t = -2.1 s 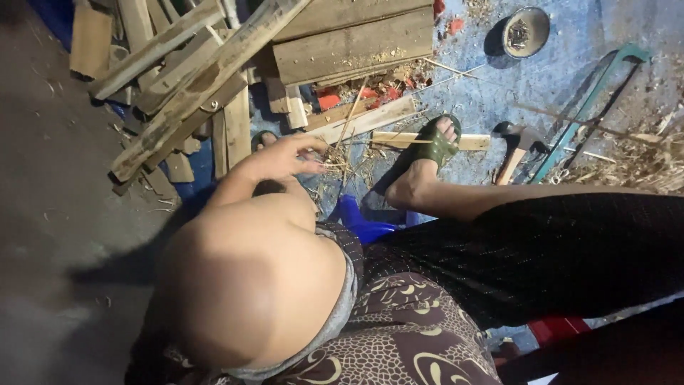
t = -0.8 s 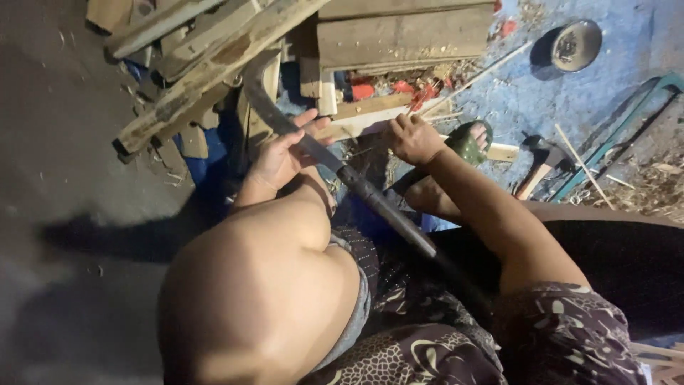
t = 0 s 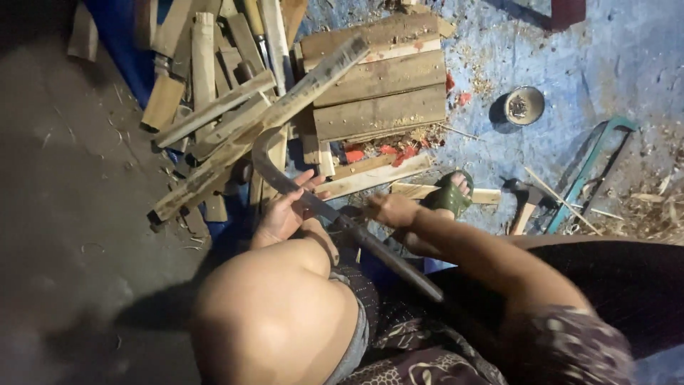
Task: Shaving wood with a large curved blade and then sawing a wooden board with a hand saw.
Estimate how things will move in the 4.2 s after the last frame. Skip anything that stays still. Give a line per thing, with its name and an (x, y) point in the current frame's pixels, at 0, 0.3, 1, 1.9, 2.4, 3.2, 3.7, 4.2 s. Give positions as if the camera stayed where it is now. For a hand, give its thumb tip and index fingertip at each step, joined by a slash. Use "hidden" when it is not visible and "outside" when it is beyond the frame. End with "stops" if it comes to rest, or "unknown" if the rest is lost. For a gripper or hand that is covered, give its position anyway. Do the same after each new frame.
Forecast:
large curved blade with long dark handle: (344, 222) (343, 223) (411, 184) (419, 136) (416, 154) (431, 165) (393, 194) (376, 168)
long pale wooden slat with dark stains: (262, 126) (262, 126) (262, 126) (253, 138) (135, 112) outside (148, 11) (139, 71)
shorter brown wooden slat: (233, 168) (233, 168) (233, 168) (230, 172) (161, 149) (319, 92) stops
left hand: (301, 189)/(311, 170) (298, 192)/(310, 172) (359, 161)/(359, 131) (160, 190)/(170, 194) outside outside outside outside
right hand: (375, 217)/(373, 213) (523, 163)/(529, 169) (390, 210)/(390, 176) (397, 123)/(403, 124) (403, 133)/(399, 137) (416, 161)/(415, 164) (373, 205)/(380, 199) (363, 180)/(359, 141)

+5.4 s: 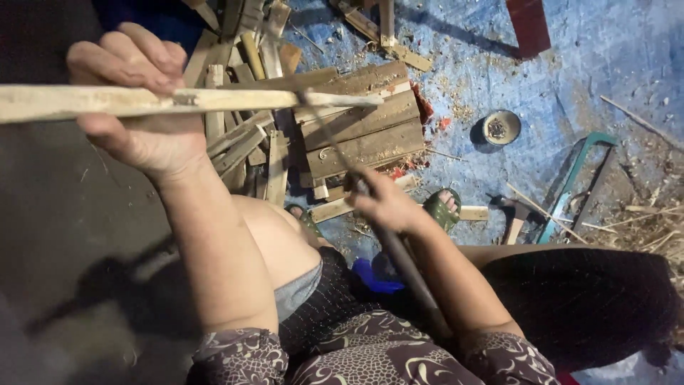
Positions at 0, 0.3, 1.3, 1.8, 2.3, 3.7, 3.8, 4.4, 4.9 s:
large curved blade with long dark handle: (360, 187) (346, 204) (337, 214) (343, 212) (346, 206) (341, 210) (364, 178) (371, 169) (366, 171)
long pale wooden slat with dark stains: (182, 101) (179, 98) (174, 101) (182, 102) (184, 94) (186, 93) (185, 94) (186, 89) (186, 85)
left hand: (89, 139)/(130, 80) (73, 128)/(105, 77) (71, 107)/(86, 61) (75, 116)/(100, 59) (62, 85)/(86, 57) (75, 79)/(89, 59) (81, 81)/(100, 67) (63, 68)/(86, 60) (72, 67)/(95, 58)
right hand: (349, 205)/(345, 191) (339, 228)/(335, 211) (334, 240)/(327, 223) (335, 237)/(329, 223) (342, 231)/(334, 213) (342, 239)/(334, 227) (355, 190)/(344, 170) (365, 181)/(356, 169) (360, 186)/(349, 174)

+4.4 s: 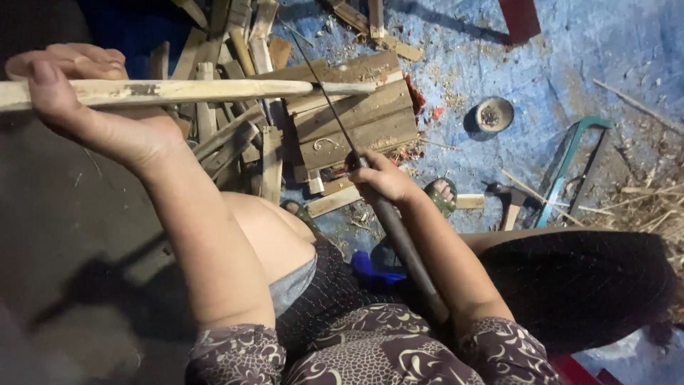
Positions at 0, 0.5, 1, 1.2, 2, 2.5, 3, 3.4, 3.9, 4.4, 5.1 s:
large curved blade with long dark handle: (361, 164) (357, 166) (378, 157) (342, 194) (353, 168) (359, 169) (367, 164) (354, 186) (368, 172) (385, 164) (353, 190)
long pale wooden slat with dark stains: (166, 91) (166, 88) (164, 94) (166, 93) (168, 94) (170, 96) (172, 95) (179, 111) (195, 112) (197, 104) (199, 102)
left hand: (36, 75)/(61, 67) (46, 74)/(71, 65) (26, 86)/(72, 87) (18, 84)/(62, 87) (20, 85)/(68, 97) (22, 87)/(67, 93) (65, 79)/(81, 81) (36, 96)/(61, 94) (44, 104)/(75, 103) (49, 93)/(79, 99) (56, 93)/(89, 102)
right hand: (356, 177)/(347, 165) (351, 182)/(340, 170) (372, 169)/(364, 154) (340, 221)/(325, 204) (342, 182)/(334, 173) (354, 184)/(342, 173) (363, 177)/(353, 166) (353, 205)/(339, 197) (364, 183)/(359, 177) (379, 171)/(370, 165) (346, 209)/(337, 194)

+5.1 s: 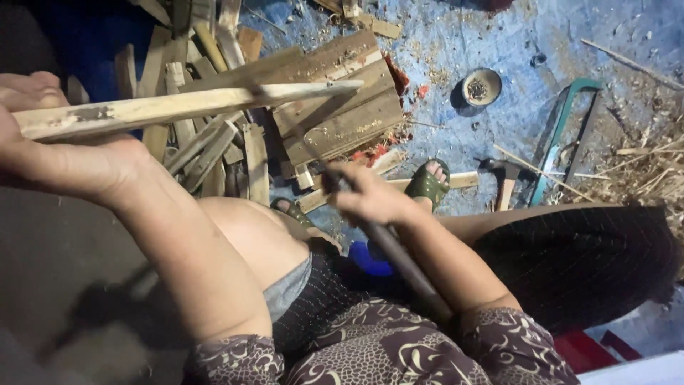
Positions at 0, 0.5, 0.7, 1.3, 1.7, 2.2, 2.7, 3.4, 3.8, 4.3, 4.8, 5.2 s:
large curved blade with long dark handle: (340, 184) (340, 179) (357, 153) (364, 153) (385, 150) (375, 155) (339, 184) (352, 183) (340, 203) (348, 195) (346, 188) (346, 193)
long pale wooden slat with dark stains: (160, 109) (162, 104) (159, 103) (162, 104) (159, 103) (165, 98) (172, 94) (121, 108) (134, 109) (130, 117) (130, 108) (139, 106)
left hand: outside/(38, 119) outside/(34, 127) outside/(27, 114) outside/(18, 107) outside/(19, 117) (2, 121)/(34, 105) (23, 88)/(59, 98) (44, 98)/(44, 98) (31, 97)/(13, 85) (58, 97)/(37, 96) (3, 96)/(4, 87) (16, 93)/(3, 91)
right hand: (335, 205)/(324, 189) (335, 199)/(325, 185) (348, 166)/(344, 159) (357, 164)/(351, 158) (377, 160)/(370, 152) (365, 165)/(357, 154) (338, 204)/(328, 195) (343, 205)/(333, 186) (342, 226)/(329, 212) (343, 219)/(330, 195) (340, 207)/(333, 198) (340, 216)/(328, 201)

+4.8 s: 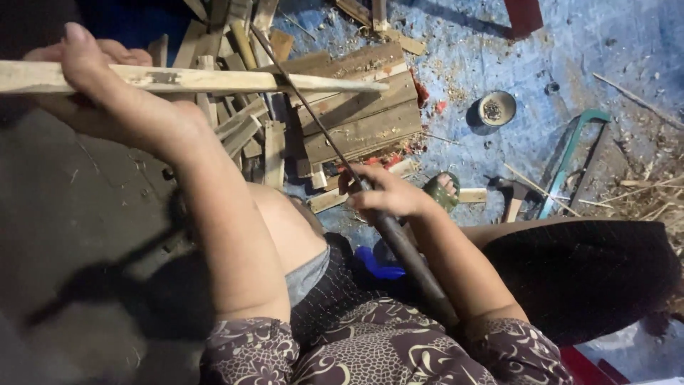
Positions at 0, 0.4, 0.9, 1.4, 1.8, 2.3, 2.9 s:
large curved blade with long dark handle: (361, 185) (362, 190) (356, 185) (368, 176) (372, 169) (387, 159) (378, 165)
long pale wooden slat with dark stains: (176, 80) (183, 80) (182, 83) (187, 90) (194, 87) stops
left hand: (65, 52)/(64, 44) (74, 52)/(63, 48) (69, 52)/(74, 55) (21, 84)/(48, 84) (49, 53)/(73, 61) (43, 56)/(64, 58) (40, 74)/(56, 71)
right hand: (355, 203)/(347, 194) (354, 211)/(342, 197) (353, 206)/(342, 192) (362, 188)/(353, 178) (368, 180)/(361, 173) (379, 169)/(373, 162) (369, 176)/(364, 170)

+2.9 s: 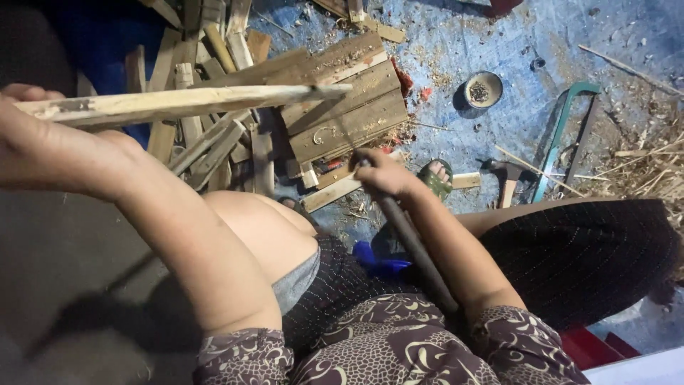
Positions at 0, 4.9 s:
large curved blade with long dark handle: (364, 165) (338, 152)
long pale wooden slat with dark stains: (155, 105) (150, 85)
left hand: outside/(13, 107) outside/(13, 88)
right hand: (356, 177)/(351, 171) (330, 168)/(319, 159)

